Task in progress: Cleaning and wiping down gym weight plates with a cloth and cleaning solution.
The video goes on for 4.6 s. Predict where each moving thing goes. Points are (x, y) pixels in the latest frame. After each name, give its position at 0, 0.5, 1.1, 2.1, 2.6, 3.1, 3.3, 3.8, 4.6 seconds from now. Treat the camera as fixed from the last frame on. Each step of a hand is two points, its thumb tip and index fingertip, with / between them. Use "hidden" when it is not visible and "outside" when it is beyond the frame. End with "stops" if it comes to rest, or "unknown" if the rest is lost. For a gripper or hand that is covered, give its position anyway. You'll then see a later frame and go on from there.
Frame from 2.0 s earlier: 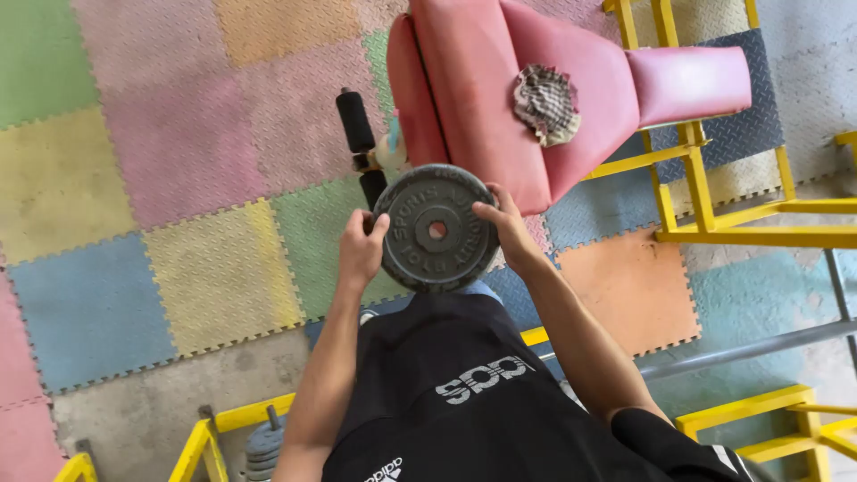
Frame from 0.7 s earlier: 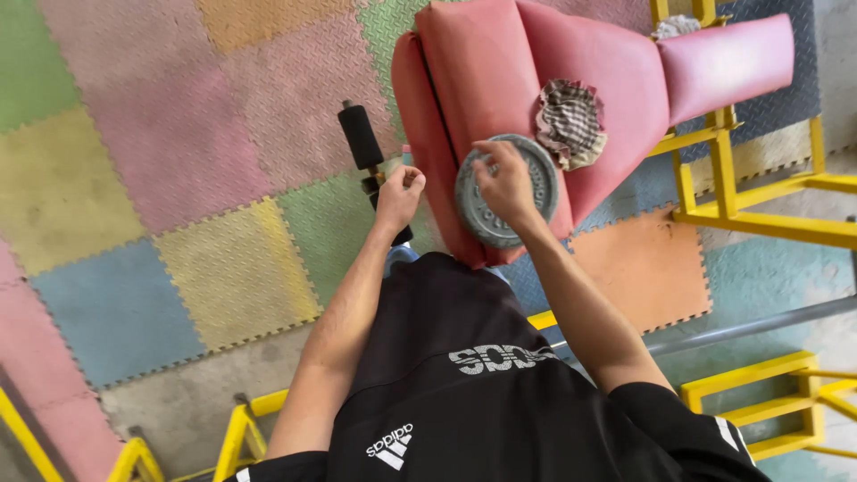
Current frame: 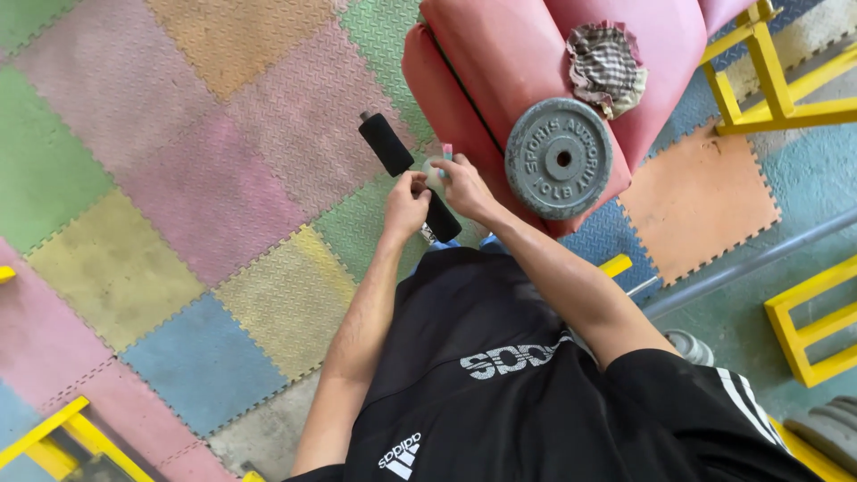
spray bottle with blue and pink nozzle: (437, 170) (478, 190) (515, 207) (438, 184) (429, 165) (430, 167) (440, 164) stops
checkered cleaning cloth: (607, 68) (607, 68) (607, 68) (607, 68) (607, 68) (607, 68) (607, 68) (609, 58) (545, 111)
left hand: (428, 191)/(424, 178) (505, 186)/(512, 159) (554, 205)/(551, 195) (442, 206)/(425, 159) (424, 214)/(401, 173) (436, 205)/(416, 163) (459, 195)/(440, 153) (541, 167)/(523, 129) (526, 155)/(504, 142)
right hand: (442, 176)/(433, 163) (525, 176)/(520, 141) (656, 154)/(647, 141) (446, 188)/(449, 178) (435, 164)/(442, 158) (441, 167)/(450, 139) (479, 144)/(475, 130) (604, 98)/(592, 69) (555, 146)/(535, 105)

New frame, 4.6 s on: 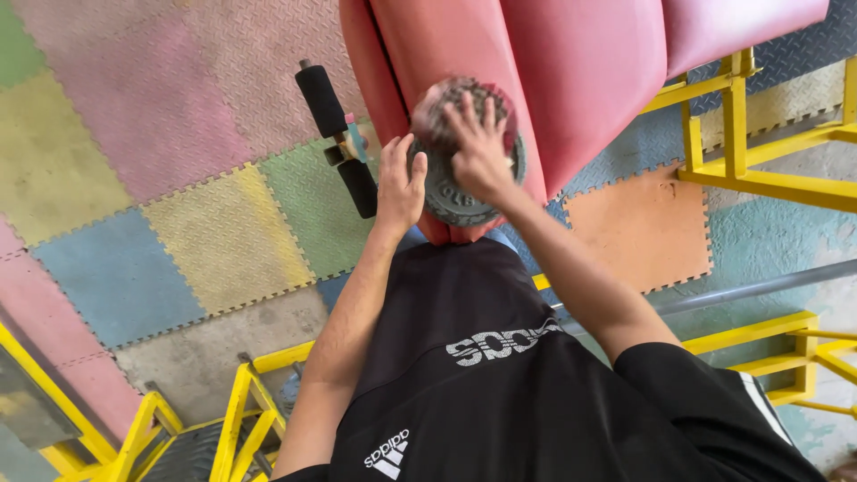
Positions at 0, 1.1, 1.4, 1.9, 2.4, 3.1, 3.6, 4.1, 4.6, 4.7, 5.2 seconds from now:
checkered cleaning cloth: (463, 114) (440, 121) (440, 182) (430, 169) (433, 178) (465, 204) (453, 156) (465, 162) (475, 159) (478, 170) (483, 154)
left hand: (421, 155)/(408, 136) (388, 150)/(379, 126) (399, 155)/(386, 125) (390, 156)/(374, 130) (387, 160)/(373, 135) (402, 169)/(390, 139) (422, 191)/(424, 150) (419, 189)/(412, 137) (421, 192)/(419, 146) stops
right hand: (462, 153)/(449, 105) (412, 147)/(418, 113) (395, 202)/(397, 167) (395, 191)/(401, 155) (410, 219)/(398, 191) (458, 235)/(447, 198) (451, 154)/(465, 142) (441, 185)/(436, 158) (448, 172)/(453, 143) (454, 191)/(455, 159) (466, 162)/(472, 128)

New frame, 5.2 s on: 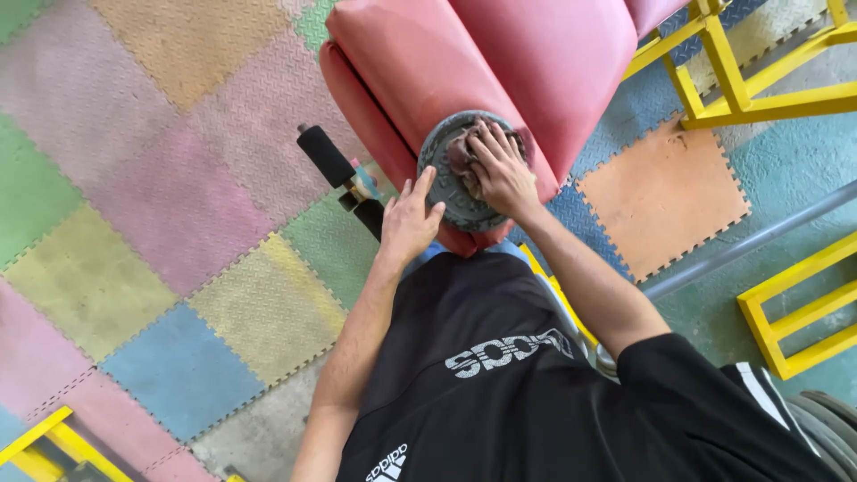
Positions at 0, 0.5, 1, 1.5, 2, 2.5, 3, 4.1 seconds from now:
gray 10 lb weight plate: (471, 170) (474, 172) (476, 170) (471, 167) (473, 168) (474, 170) (507, 162) (477, 164)
checkered cleaning cloth: (487, 155) (483, 124) (513, 162) (462, 179) (505, 162) (530, 198) (568, 194) (462, 172)
left hand: (442, 207)/(429, 166) (444, 207)/(429, 166) (443, 205)/(426, 165) (413, 187)/(387, 156) (447, 203)/(433, 160) (454, 232)/(499, 182) (514, 214)/(546, 171) (412, 176)/(415, 168)
right hand: (475, 166)/(472, 135) (464, 139)/(461, 119) (503, 169)/(514, 139) (436, 213)/(428, 185) (496, 179)/(507, 147) (537, 208)/(538, 186) (574, 186)/(573, 168) (440, 195)/(441, 155)

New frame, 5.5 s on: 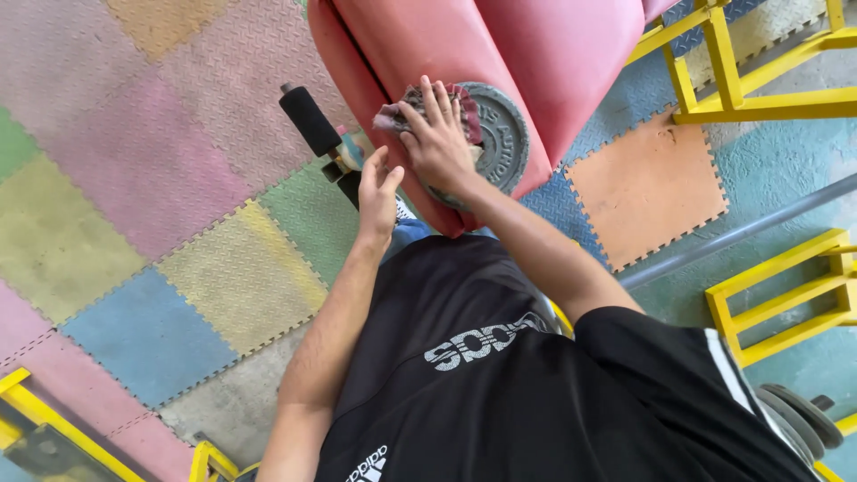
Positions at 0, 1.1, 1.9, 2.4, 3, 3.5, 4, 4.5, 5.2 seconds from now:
gray 10 lb weight plate: (471, 145) (475, 144) (475, 144) (473, 144) (476, 148) (473, 148) (473, 150) (462, 186) (515, 346)
checkered cleaning cloth: (430, 116) (507, 143) (510, 143) (472, 166) (528, 76) (522, 50) stops
left hand: (398, 168)/(387, 148) (435, 167)/(409, 133) (433, 167)/(419, 140) (429, 166)/(418, 140) (435, 169)/(419, 143) (451, 161)/(414, 153) (440, 155)/(428, 152) (433, 159)/(444, 162) (530, 300)/(520, 308)
right hand: (398, 145)/(393, 112) (510, 154)/(511, 122) (514, 161)/(523, 131) (465, 153)/(469, 156) (498, 109)/(483, 101) (519, 111)/(526, 110) (506, 126)/(515, 128) (493, 190)/(506, 191) (523, 368)/(523, 370)

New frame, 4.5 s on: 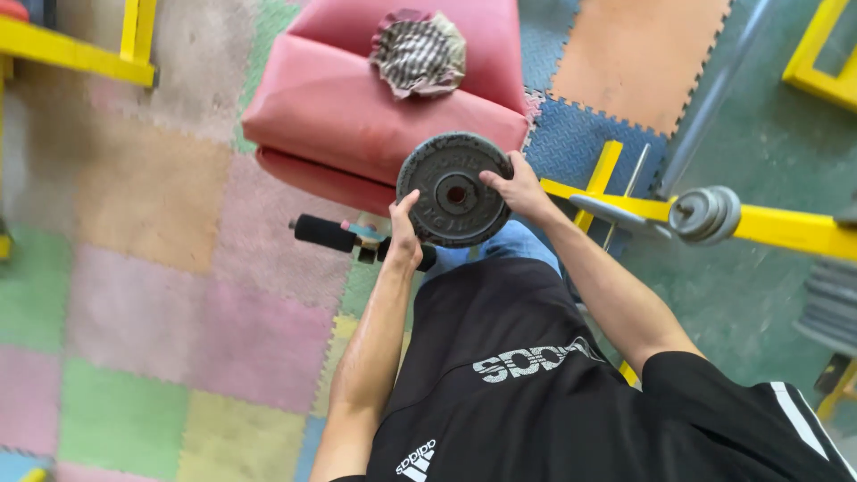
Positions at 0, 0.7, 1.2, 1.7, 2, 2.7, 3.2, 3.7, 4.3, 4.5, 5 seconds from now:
gray 10 lb weight plate: (455, 190) (609, 279) (695, 408) (736, 478) outside outside outside outside outside outside outside
left hand: (416, 190)/(427, 185) (588, 232)/(588, 244) (724, 376)/(701, 383) (795, 453)/(765, 459) (845, 461)/(806, 475) outside outside outside outside outside outside
right hand: (482, 173)/(494, 165) (636, 293)/(639, 294) (708, 428)/(699, 419) outside outside outside outside outside outside outside outside

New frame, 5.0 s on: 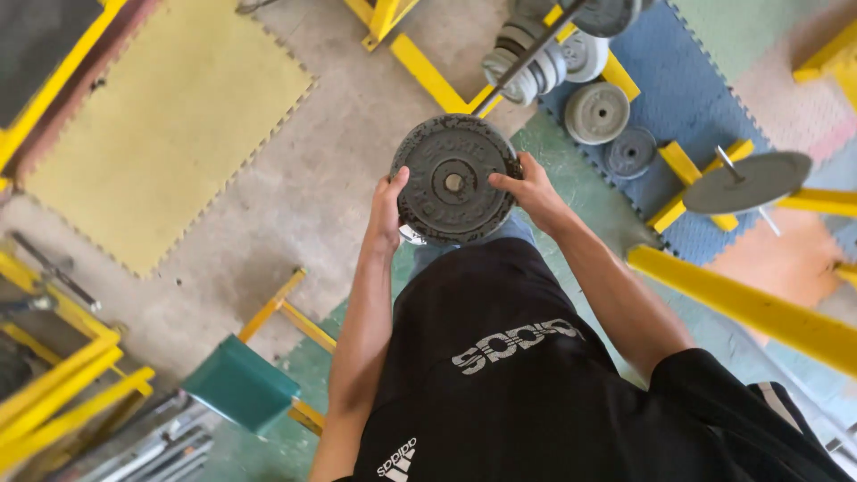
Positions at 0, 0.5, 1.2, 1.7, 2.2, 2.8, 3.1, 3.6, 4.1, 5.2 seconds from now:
gray 10 lb weight plate: (454, 179) (521, 118) (510, 86) (514, 85) (514, 80) (516, 82) (528, 59) (569, 15) outside outside
left hand: (403, 168)/(413, 170) (473, 95)/(480, 111) (459, 77)/(465, 81) (474, 87)/(474, 89) (482, 75)/(479, 76) (494, 45)/(499, 64) (494, 11)/(504, 63) outside/(546, 16) outside (660, 121)/(646, 127)
right hand: (492, 178)/(501, 163) (550, 147)/(566, 120) (542, 116)/(533, 92) (548, 113)/(541, 99) (542, 109)/(543, 100) (506, 136)/(505, 143) (502, 82)/(515, 94) (532, 50)/(546, 70) (564, 16)/(590, 27) (659, 204)/(662, 201)

